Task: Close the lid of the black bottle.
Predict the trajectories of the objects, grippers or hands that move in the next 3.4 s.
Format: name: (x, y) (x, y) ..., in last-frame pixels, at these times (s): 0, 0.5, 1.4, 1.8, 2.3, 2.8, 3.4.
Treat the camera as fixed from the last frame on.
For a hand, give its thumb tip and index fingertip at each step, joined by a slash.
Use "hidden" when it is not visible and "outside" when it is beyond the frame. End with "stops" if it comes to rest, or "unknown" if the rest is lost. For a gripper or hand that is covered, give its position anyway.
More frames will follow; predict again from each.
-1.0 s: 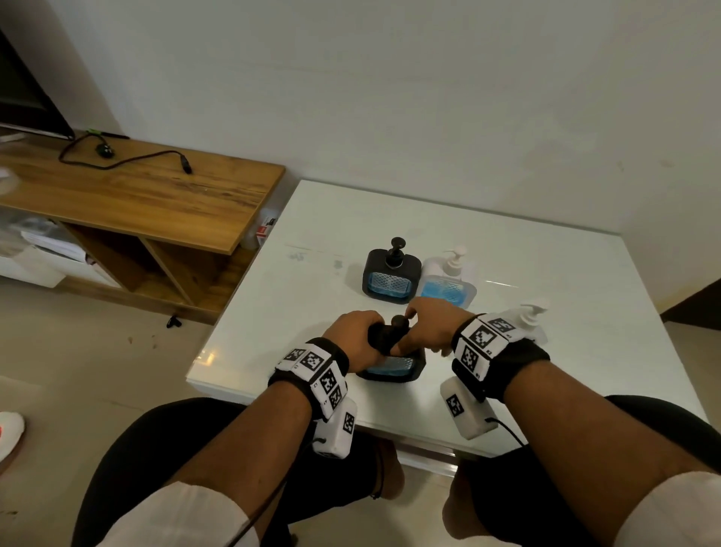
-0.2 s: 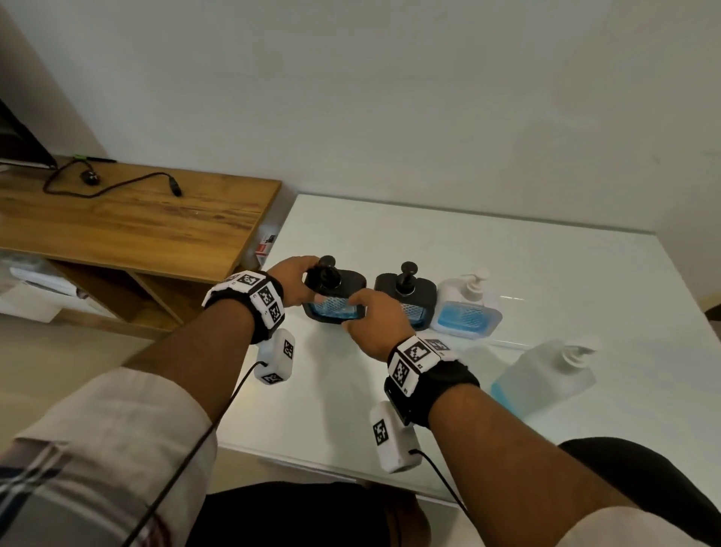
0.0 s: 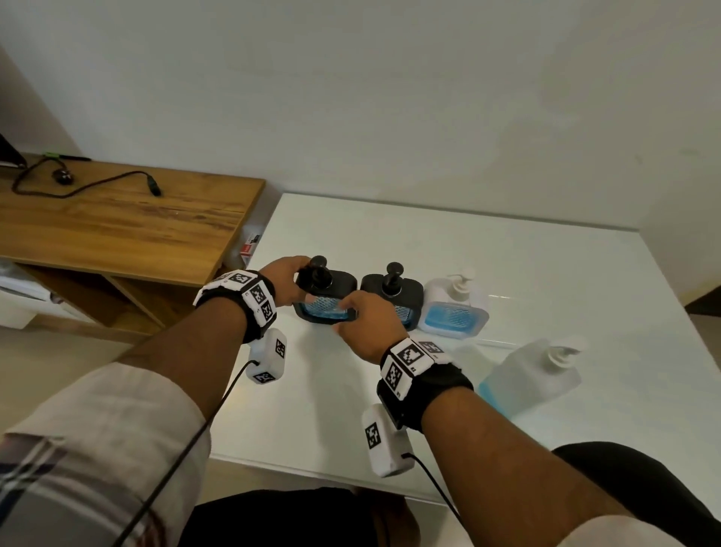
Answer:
black pump bottle: (326, 297) (335, 302) (342, 310) stops
tall translucent pump bottle: (528, 379) (528, 379) (556, 399) (534, 399) (533, 405) (522, 406) (555, 341)
left hand: (311, 299)/(315, 268) (324, 312)/(312, 299) (537, 392)/(522, 327) (542, 407)/(521, 346) (543, 402)/(520, 358) (541, 406)/(521, 375) (500, 315)/(499, 298)
right hand: (340, 325)/(341, 304) (366, 318)/(366, 296) (566, 359)/(561, 341) (525, 367)/(548, 360) (537, 373)/(546, 361) (515, 364)/(523, 348) (557, 294)/(568, 293)

